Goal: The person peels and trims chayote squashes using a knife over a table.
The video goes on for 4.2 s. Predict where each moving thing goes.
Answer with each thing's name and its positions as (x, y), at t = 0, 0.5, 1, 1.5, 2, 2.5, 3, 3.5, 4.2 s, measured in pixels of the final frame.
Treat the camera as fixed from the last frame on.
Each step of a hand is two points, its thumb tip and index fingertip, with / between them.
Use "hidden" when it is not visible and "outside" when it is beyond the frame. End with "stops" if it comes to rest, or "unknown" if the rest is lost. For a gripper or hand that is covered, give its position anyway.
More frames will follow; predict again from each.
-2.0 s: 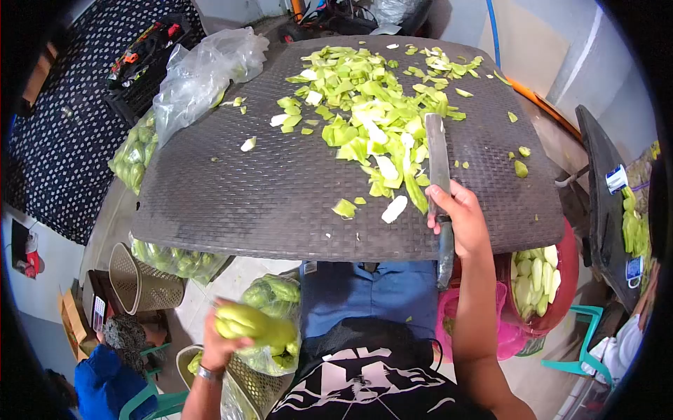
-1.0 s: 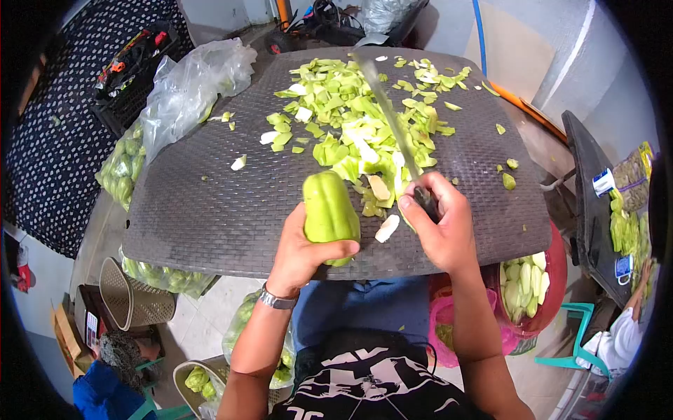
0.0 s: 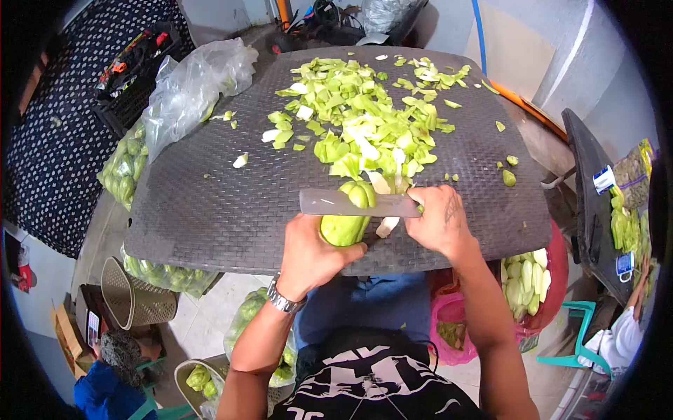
large green chayote squash: (347, 216) (333, 206) (327, 199) (360, 217) (356, 221) (352, 234) (351, 220) (338, 224) (311, 202)
wide-bladed knife with black handle: (373, 205) (407, 170) (397, 166) (402, 199) (348, 241) (400, 173) (352, 241) (397, 167) (407, 170)
left hand: (364, 247)/(345, 209) (355, 234)/(330, 200) (248, 206)/(311, 168) (384, 258)/(347, 189) (377, 250)/(340, 185) (368, 274)/(360, 209) (378, 259)/(348, 204) (364, 263)/(334, 201) (296, 246)/(314, 187)
right hand: (406, 210)/(411, 206) (440, 195)/(452, 193) (379, 197)/(360, 216) (363, 218)/(393, 202) (360, 267)/(404, 230) (424, 186)/(458, 203) (373, 258)/(417, 229) (423, 182)/(455, 201) (431, 192)/(447, 220)

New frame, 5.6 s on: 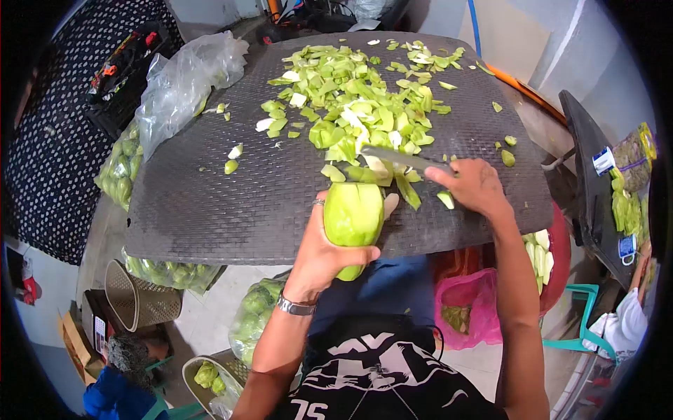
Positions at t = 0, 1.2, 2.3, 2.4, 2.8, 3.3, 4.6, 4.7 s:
large green chayote squash: (352, 223) (374, 213) (358, 205) (359, 206) (357, 223) (343, 222) (356, 225) (359, 216)
wide-bladed knife with black handle: (414, 163) (392, 123) (354, 257) (356, 257) (388, 200) (407, 144) (405, 182) (375, 223)
left hand: (377, 252)/(353, 195) (358, 204)/(378, 191) (335, 201)/(358, 177) (333, 202)/(355, 179) (318, 210)/(361, 198) (305, 205)/(357, 195) (324, 203)/(364, 197) (321, 200)/(358, 193)
right hand: (427, 179)/(460, 189) (379, 179)/(395, 182) (367, 279)/(414, 232) (372, 270)/(418, 225) (394, 225)/(433, 202) (433, 163)/(465, 183) (414, 207)/(438, 193) (392, 245)/(419, 213)

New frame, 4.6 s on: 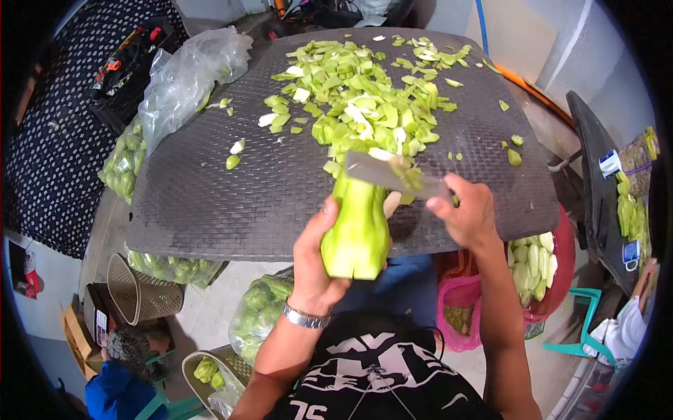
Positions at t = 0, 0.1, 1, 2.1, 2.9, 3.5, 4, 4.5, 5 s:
large green chayote squash: (356, 224) (360, 214) (346, 217) (349, 210) (355, 224) (348, 233) (354, 229) (352, 212) (355, 206)
wide-bladed knife with black handle: (408, 180) (376, 222) (421, 131) (349, 270) (385, 213) (410, 194) (381, 155) (399, 141) (343, 255)
left hand: (323, 200)/(365, 194) (321, 197)/(360, 191) (307, 195)/(359, 191) (313, 186)/(356, 184) (309, 207)/(353, 195) (308, 209)/(363, 203) (314, 206)/(369, 201) (318, 187)/(360, 183) (334, 183)/(362, 170)
right hand: (417, 206)/(442, 192) (393, 245)/(422, 212) (446, 152)/(473, 184) (364, 281)/(409, 228) (392, 236)/(422, 205) (420, 213)/(452, 190) (409, 174)/(435, 189) (426, 164)/(437, 214) (358, 276)/(411, 243)

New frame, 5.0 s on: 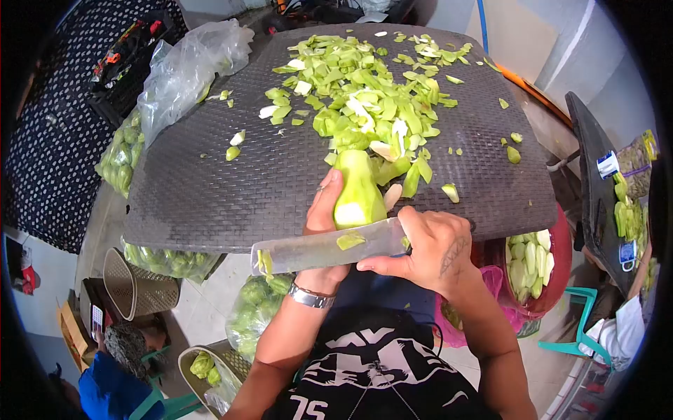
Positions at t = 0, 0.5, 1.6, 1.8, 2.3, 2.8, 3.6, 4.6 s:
large green chayote squash: (357, 196) (354, 205) (365, 216) (364, 222) (347, 208) (348, 202) (340, 196) (353, 195)
wide-bladed knife with black handle: (345, 246) (380, 205) (358, 248) (376, 225) (394, 145) (406, 130) (361, 223) (362, 221)
left hand: (337, 173)/(365, 161) (320, 180)/(341, 171) (328, 192)/(371, 182) (318, 200)/(367, 192) (309, 182)/(353, 177) (316, 179)/(350, 176) (313, 173)/(347, 170) (317, 175)/(359, 169)
right hand: (360, 267)/(413, 235) (399, 229)/(430, 197) (380, 262)/(416, 219) (390, 244)/(422, 209) (428, 179)/(443, 203) (430, 162)/(439, 204) (372, 246)/(416, 221) (381, 241)/(416, 216)

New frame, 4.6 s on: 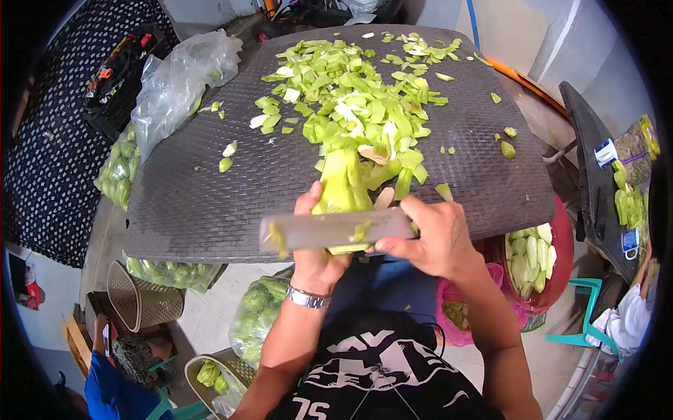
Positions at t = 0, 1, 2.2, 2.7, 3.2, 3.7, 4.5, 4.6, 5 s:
large green chayote squash: (343, 202) (344, 208) (356, 224) (354, 223) (338, 197) (354, 202) (361, 211) stops
wide-bladed knife with black handle: (351, 228) (378, 180) (374, 170) (382, 189) (425, 159) (352, 215) (367, 217) (371, 212) (376, 197)
left hand: (305, 184)/(347, 175) (306, 184)/(354, 180) (342, 218)/(371, 188) (337, 212)/(373, 196) (314, 189)/(352, 168) (336, 227)/(344, 167) (356, 240)/(345, 171) (348, 238)/(342, 176) (348, 236)/(348, 186)
right hand: (371, 247)/(407, 220) (414, 200)/(425, 229) (401, 194)/(407, 213) (406, 209)/(409, 231) (425, 215)/(421, 204) (376, 237)/(398, 202) (383, 230)/(411, 202) (386, 226)/(416, 201) (392, 216)/(427, 195)

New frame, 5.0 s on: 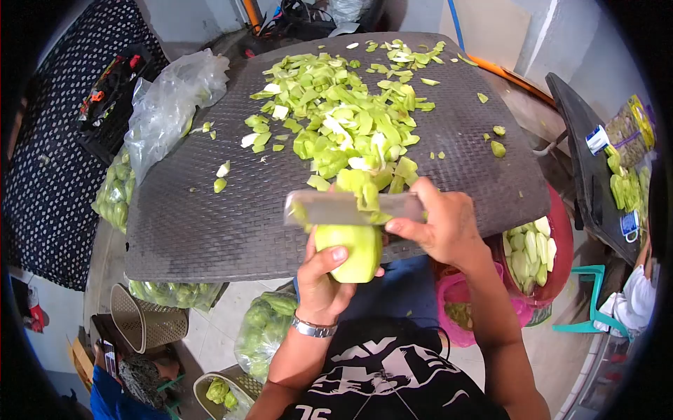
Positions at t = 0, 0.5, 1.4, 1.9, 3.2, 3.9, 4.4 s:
large green chayote squash: (350, 228) (339, 218) (335, 237) (345, 220) (349, 219) (336, 220) (345, 213)
wide-bladed knife with black handle: (368, 209) (358, 185) (405, 150) (373, 156) (350, 250) (376, 229) (340, 260)
left hand: (342, 250)/(340, 200) (317, 216)/(345, 194) (303, 234)/(353, 210) (314, 200)/(353, 192) (316, 197)/(353, 185) (301, 200)/(336, 189) (310, 203)/(348, 186)
right hand: (385, 226)/(418, 203) (383, 211)/(407, 205) (431, 169)/(454, 183) (405, 184)/(428, 196) (368, 268)/(400, 225) (390, 245)/(420, 215) (356, 284)/(395, 241)

